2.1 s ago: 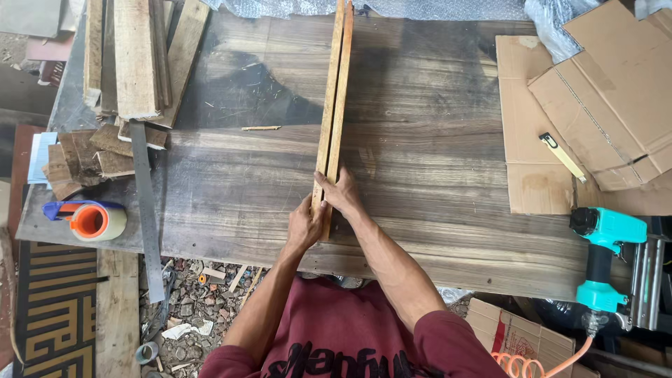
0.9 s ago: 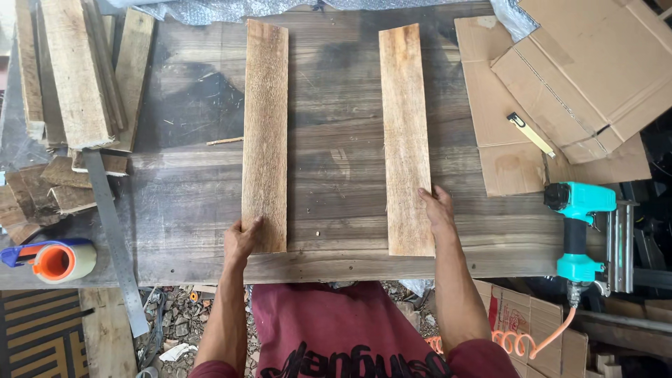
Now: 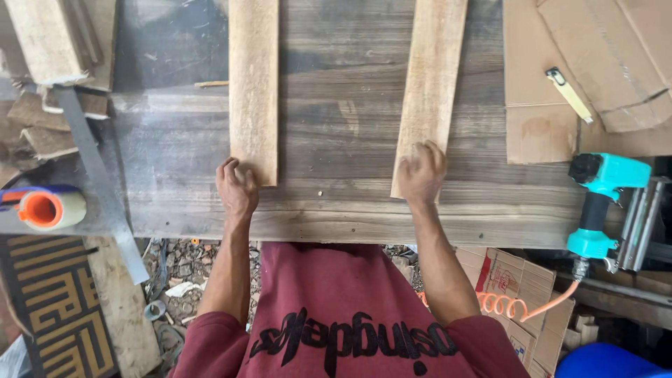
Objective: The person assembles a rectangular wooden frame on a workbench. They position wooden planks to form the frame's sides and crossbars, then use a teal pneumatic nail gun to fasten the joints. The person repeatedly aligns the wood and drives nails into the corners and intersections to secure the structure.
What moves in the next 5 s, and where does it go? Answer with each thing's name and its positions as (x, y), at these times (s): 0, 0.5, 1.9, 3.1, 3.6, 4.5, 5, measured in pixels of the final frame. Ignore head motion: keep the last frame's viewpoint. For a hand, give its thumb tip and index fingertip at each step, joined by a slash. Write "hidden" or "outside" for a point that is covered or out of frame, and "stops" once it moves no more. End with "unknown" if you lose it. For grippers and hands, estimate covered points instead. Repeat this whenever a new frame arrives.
long yellowish wooden plank: (432, 84) (430, 63) (430, 63) (427, 92) (438, 89) (432, 94) (422, 87)
short pale wooden plank: (44, 31) (44, 31) (303, 118) (373, 164) (372, 164) (379, 188) (360, 184)
left hand: (250, 173)/(238, 163) (191, 167)/(176, 161) (251, 181)/(247, 141) (380, 187)/(398, 143) (377, 185)/(396, 142) (381, 205)/(397, 157) (364, 198)/(379, 147)
right hand: (404, 159)/(416, 144) (288, 161)/(293, 142) (402, 99)/(418, 104) (414, 193)/(449, 176) (399, 200)/(457, 171) (420, 200)/(440, 180) (405, 184)/(426, 159)

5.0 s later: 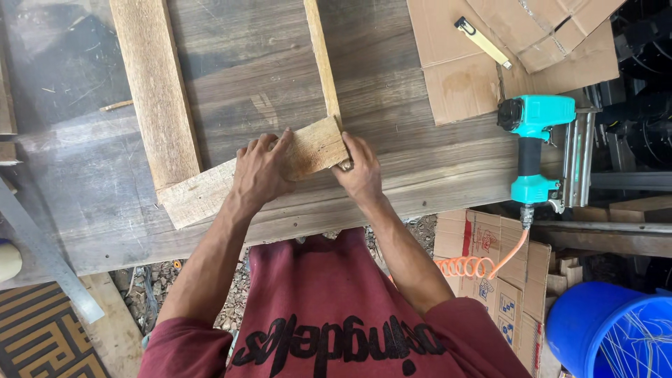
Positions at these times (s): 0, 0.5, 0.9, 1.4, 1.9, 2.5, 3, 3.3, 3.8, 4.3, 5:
long yellowish wooden plank: (321, 61) (320, 65) (326, 68) (319, 67) (316, 67) (313, 63) (315, 65) (313, 60) (316, 36) outside (314, 33)
teal pneumatic nail gun: (539, 146) (539, 146) (539, 146) (539, 146) (539, 146) (539, 146) (539, 146) (539, 146) (539, 146) (546, 147) (500, 155)
left hand: (287, 186)/(290, 131) (292, 193)/(299, 141) (286, 184)/(296, 130) (348, 140)/(320, 142) (340, 135)/(321, 136) (337, 140)/(323, 136) (336, 140)/(324, 134) (337, 139)/(324, 132) (344, 134)/(333, 119) (325, 133)/(321, 130) (335, 128)/(329, 130)
right hand: (333, 164)/(342, 134) (343, 172)/(343, 151) (344, 170)/(351, 147) (336, 172)/(345, 153) (336, 172)/(338, 161) (338, 173)/(338, 164) (338, 171)/(337, 165) (341, 171)/(339, 164) (364, 168)/(370, 158) (496, 156)/(541, 141) (484, 173)/(508, 158)

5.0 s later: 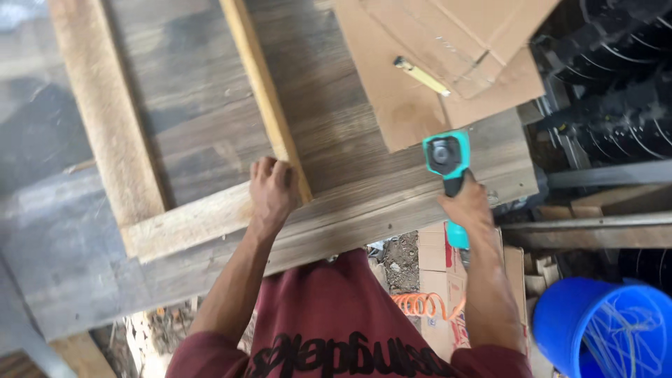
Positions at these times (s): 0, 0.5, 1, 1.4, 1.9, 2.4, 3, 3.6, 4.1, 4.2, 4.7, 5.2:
long yellowish wooden plank: (262, 89) (265, 101) (265, 100) (263, 96) (266, 99) (268, 104) (268, 104) (270, 99) (268, 105) (265, 106) (229, 113) (229, 113)
short pale wooden plank: (215, 214) (220, 211) (230, 209) (235, 210) (234, 211) (231, 211) (232, 211) (236, 207) (231, 211) (228, 212) (204, 221) (179, 233)
teal pneumatic nail gun: (452, 176) (370, 188) (307, 166) (290, 155) (283, 153) (273, 156) (273, 157) (279, 156) (277, 162) (270, 166) (271, 165) (281, 167)
left hand: (294, 169)/(288, 172) (287, 179)/(286, 176) (296, 195)/(280, 178) (305, 210)/(285, 177) (301, 210)/(284, 178) (301, 209)/(278, 177) (278, 203)/(274, 182) (291, 210)/(278, 180) (288, 217)/(271, 183) (285, 217)/(268, 185) (280, 215)/(254, 182) (275, 190)/(272, 183)
right hand: (439, 195)/(459, 178) (387, 221)/(386, 194) (351, 188)/(350, 170) (324, 181)/(341, 157) (319, 177)/(333, 155) (316, 179)/(330, 153) (316, 179)/(329, 154) (314, 179)/(327, 160) (304, 191)/(320, 163) (300, 192)/(316, 167) (303, 192)/(308, 177) (305, 197)/(306, 189)

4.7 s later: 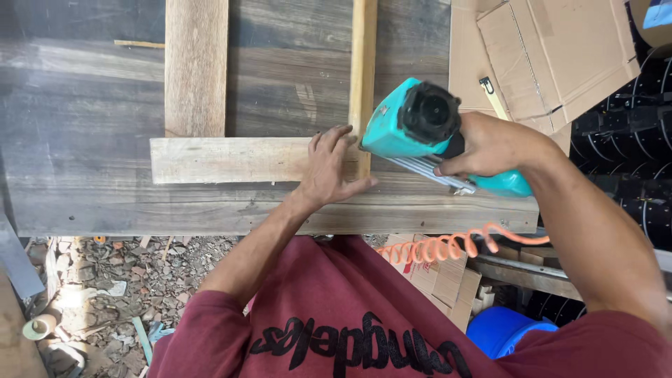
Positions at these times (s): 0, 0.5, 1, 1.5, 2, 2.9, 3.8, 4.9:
long yellowish wooden plank: (362, 65) (362, 65) (362, 65) (362, 65) (362, 65) (362, 65) (342, 62) (343, 64)
short pale wooden plank: (255, 160) (226, 163) (226, 163) (226, 163) (224, 165) (214, 157) (224, 146) (218, 125)
teal pneumatic nail gun: (426, 134) (437, 141) (434, 150) (454, 158) (413, 144) (418, 126) (410, 129) (410, 129)
left hand: (378, 183)/(357, 141) (417, 159)/(413, 152) (418, 164)/(416, 165) (397, 168)/(395, 152) (307, 195)/(302, 142) (298, 180)/(299, 133) (295, 175)/(316, 117) (304, 156)/(335, 128)
right hand: (440, 170)/(442, 158) (424, 175)/(423, 167) (421, 177)/(418, 176) (448, 188)/(444, 191) (421, 174)/(430, 151) (371, 138)/(402, 117) (320, 145)/(330, 122) (311, 170)/(334, 141)

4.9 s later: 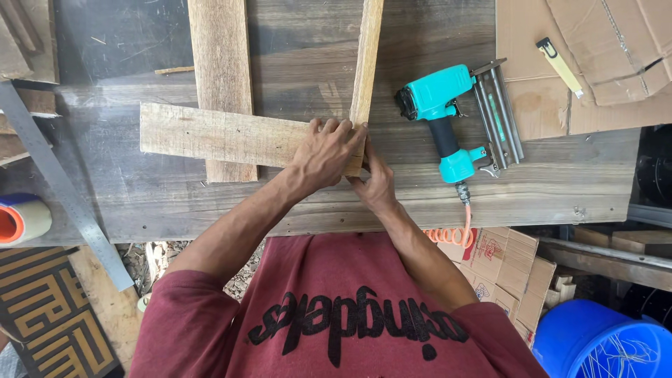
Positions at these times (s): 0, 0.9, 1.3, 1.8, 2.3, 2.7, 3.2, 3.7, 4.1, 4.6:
short pale wooden plank: (252, 140) (260, 142) (268, 143) (267, 144) (260, 141) stops
left hand: (335, 160)/(364, 129) (334, 173)/(363, 127) (364, 144)/(357, 132) (368, 138)/(347, 135) (365, 136)/(341, 132) (363, 133)/(346, 132) (366, 136)/(352, 132) (366, 127)/(354, 129) (371, 128)/(342, 136) (372, 131)/(342, 138)
right hand: (346, 172)/(367, 140) (353, 174)/(360, 155) (350, 173)/(356, 159) (349, 175)/(355, 158) (344, 174)/(351, 157) (351, 175)/(355, 163) (352, 172)/(359, 166) (356, 165)/(362, 161) (357, 165)/(362, 162) (368, 156)/(381, 145)

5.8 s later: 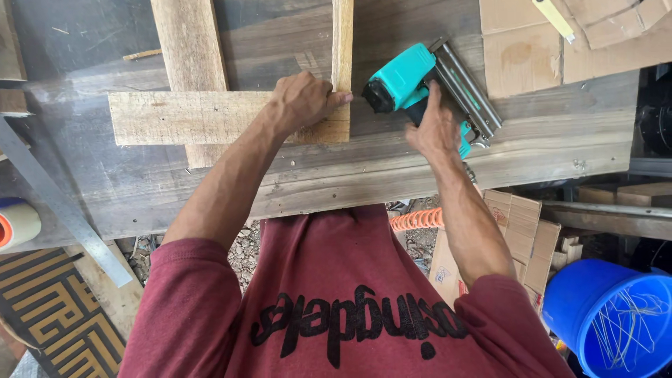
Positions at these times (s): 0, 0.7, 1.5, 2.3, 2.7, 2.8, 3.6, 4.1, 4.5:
teal pneumatic nail gun: (422, 97) (455, 116) (405, 117) (407, 114) (409, 115) (408, 117) (407, 114) (428, 65) (421, 63)
left hand: (353, 93)/(312, 108) (352, 95)/(315, 108) (350, 96)/(312, 110) (352, 96)/(315, 111) (355, 96)/(317, 110) (356, 98)/(317, 110) (334, 94)/(306, 114) (334, 96)/(304, 108) (336, 99)/(307, 108)
right hand: (410, 126)/(436, 80) (471, 164)/(469, 136) (445, 153)/(459, 134) (446, 148)/(461, 130) (448, 149)/(466, 129) (447, 147)/(463, 129) (440, 154)/(448, 134) (455, 116)/(454, 87) (450, 112)/(447, 87)

